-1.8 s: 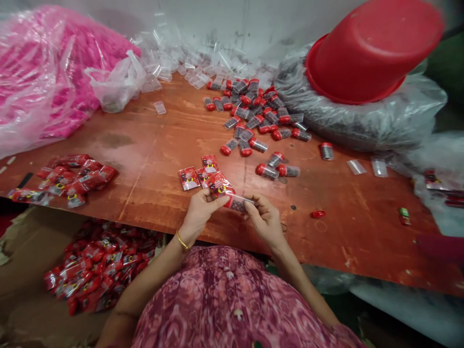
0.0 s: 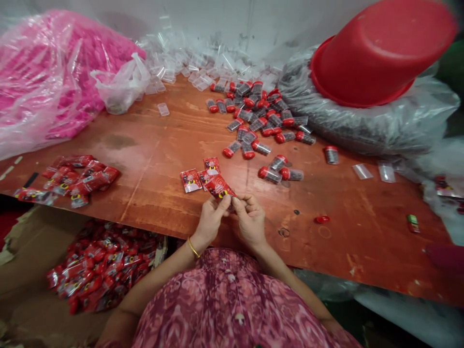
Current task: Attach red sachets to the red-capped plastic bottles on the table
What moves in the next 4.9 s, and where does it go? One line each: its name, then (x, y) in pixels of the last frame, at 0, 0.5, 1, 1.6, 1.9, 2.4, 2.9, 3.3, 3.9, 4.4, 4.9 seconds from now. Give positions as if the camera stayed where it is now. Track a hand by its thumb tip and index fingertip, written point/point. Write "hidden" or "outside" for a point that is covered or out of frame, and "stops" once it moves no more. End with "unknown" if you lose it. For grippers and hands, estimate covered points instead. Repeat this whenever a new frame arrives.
red-capped plastic bottle: (270, 175) (270, 175) (256, 179) (241, 185) (242, 185) (242, 185) (244, 185) (246, 185) (240, 186) (237, 211) (235, 205)
red printed sachet: (212, 165) (212, 165) (212, 165) (212, 165) (212, 164) (212, 165) (231, 178) (221, 190) (214, 187) (219, 192) (218, 191)
left hand: (230, 195)/(233, 198) (224, 193)/(226, 194) (98, 243)/(87, 236) (212, 163)/(206, 166) (208, 162)/(206, 166) (210, 163)/(208, 166) (225, 179)/(224, 181) (227, 194)/(223, 193) (217, 186)/(214, 189) (221, 190)/(219, 193) (229, 196)/(224, 193)
right hand: (233, 198)/(234, 199) (222, 206)/(227, 204) (257, 184)/(259, 176) (241, 190)/(241, 183) (242, 189)/(240, 184) (239, 191)/(236, 187) (231, 181)/(230, 192) (223, 194)/(222, 204) (245, 192)/(245, 185) (248, 207)/(241, 216) (247, 204)/(238, 207)

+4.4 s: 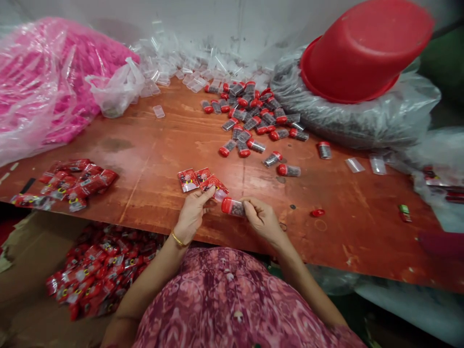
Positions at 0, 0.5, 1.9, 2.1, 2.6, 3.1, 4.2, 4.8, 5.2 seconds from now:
red-capped plastic bottle: (233, 207) (231, 201) (219, 194) (216, 194) (181, 205) hidden hidden hidden hidden
red printed sachet: (215, 189) (214, 188) (213, 189) (206, 187) (175, 203) hidden hidden hidden hidden
red-capped plastic bottle: (289, 170) (289, 170) (289, 170) (289, 170) (289, 170) (246, 182) (239, 184) stops
red printed sachet: hidden hidden hidden hidden (205, 178) (205, 178) (212, 175) (211, 187) (206, 181)
left hand: (218, 187)/(216, 191) (225, 193)/(221, 191) (226, 192)/(226, 196) (220, 189)/(220, 193) (187, 210)/(187, 211) (128, 220)/(126, 213) (210, 181)/(208, 171) (219, 187)/(215, 189) (209, 180)/(206, 182)

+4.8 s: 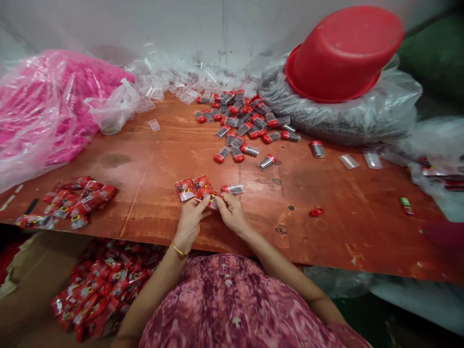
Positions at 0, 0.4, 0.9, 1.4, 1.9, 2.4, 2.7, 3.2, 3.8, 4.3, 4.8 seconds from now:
red-capped plastic bottle: (233, 190) (232, 190) (230, 207) (223, 208) (220, 201) (215, 201) (212, 198) (158, 219) hidden hidden hidden
red printed sachet: (207, 195) (203, 190) (207, 193) (206, 193) (210, 194) (204, 190) (209, 194) (154, 217) hidden hidden hidden
red-capped plastic bottle: (267, 162) (267, 162) (267, 162) (267, 162) (267, 162) (267, 162) (267, 162) (267, 162) (242, 187) stops
left hand: (214, 195)/(212, 197) (205, 188)/(203, 191) (211, 191)/(209, 195) (217, 197)/(212, 195) (223, 199)/(217, 199) (218, 193)/(214, 192) (220, 197)/(220, 200) (168, 224)/(168, 225) (157, 215)/(154, 207) (206, 190)/(209, 188) (205, 187)/(208, 185)
right hand: (217, 197)/(217, 208) (236, 194)/(234, 185) (237, 204)/(235, 212) (231, 205)/(228, 213) (230, 200)/(225, 203) (223, 203)/(219, 204) (217, 208)/(218, 210) (213, 193)/(220, 191) (242, 197)/(235, 184) (229, 204)/(225, 197) (218, 193)/(215, 191)

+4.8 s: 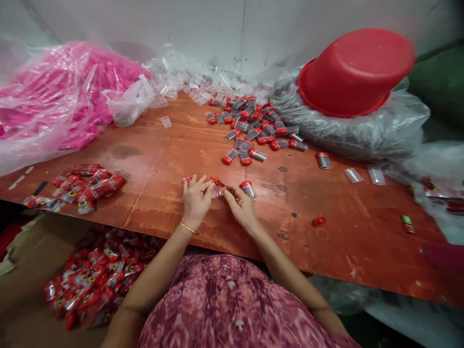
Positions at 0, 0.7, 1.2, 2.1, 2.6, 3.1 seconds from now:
red-capped plastic bottle: (248, 189) (248, 189) (249, 191) (233, 204) (226, 201) (223, 193)
left hand: (212, 185)/(215, 184) (221, 193)/(217, 192) (216, 185)/(214, 190) (228, 195)/(223, 195) (222, 191)/(221, 195) (232, 193)/(229, 199)
right hand: (225, 192)/(221, 190) (223, 194)/(220, 205) (251, 195)/(247, 191) (242, 207)/(233, 208) (231, 199)/(226, 207) (234, 200)/(230, 207)

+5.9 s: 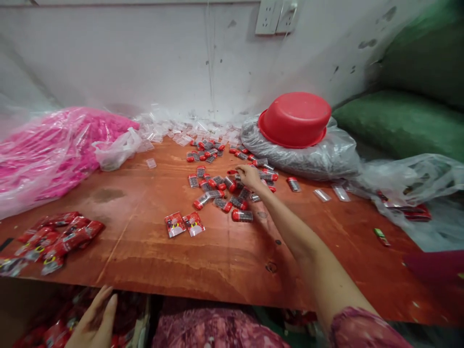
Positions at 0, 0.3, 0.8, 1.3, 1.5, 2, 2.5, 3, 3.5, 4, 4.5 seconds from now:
red-capped plastic bottle: hidden hidden (207, 243) (206, 242) (204, 244) (213, 243) (220, 251) (220, 252) (219, 254) (227, 247) (233, 251)
right hand: (239, 171)/(233, 170) (233, 192)/(229, 194) (226, 198)/(225, 199) (221, 212)/(219, 212) (210, 241)/(207, 240) (230, 231)/(223, 227) (218, 232)/(211, 237) (205, 241)/(202, 231) (224, 251)/(224, 243) (231, 243)/(231, 236) (204, 226)/(198, 230)

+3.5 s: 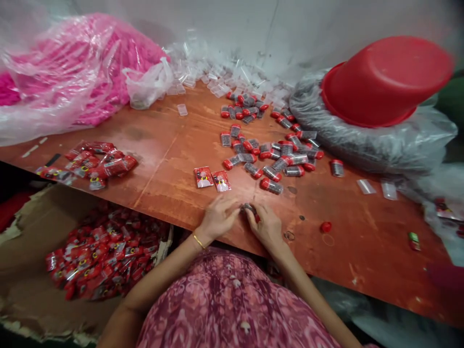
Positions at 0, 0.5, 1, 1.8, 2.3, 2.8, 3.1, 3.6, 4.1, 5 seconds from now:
red-capped plastic bottle: (249, 210) (255, 207) (271, 211) (271, 211) (265, 217) (265, 205) (261, 211) (257, 210) (251, 207) (245, 197)
red printed sachet: (222, 181) (222, 180) (228, 179) (221, 192) (232, 193) (229, 192) (233, 192) (237, 193) (233, 191) (230, 183)
left hand: (236, 207)/(243, 198) (224, 183)/(226, 183) (231, 180)/(233, 174) (234, 193)/(226, 194) (239, 192)/(228, 195) (234, 189)/(226, 194) (237, 187)/(231, 195) (243, 193)/(238, 197) (245, 199)/(238, 195) (246, 192)/(239, 193)
right hand: (248, 209)/(248, 203) (256, 205)/(256, 198) (240, 182)/(231, 184) (231, 195)/(224, 201) (261, 209)/(247, 206) (264, 212)/(257, 210) (263, 217)/(256, 220) (258, 214)/(262, 223) (252, 211)/(250, 220) (244, 205)/(240, 210)

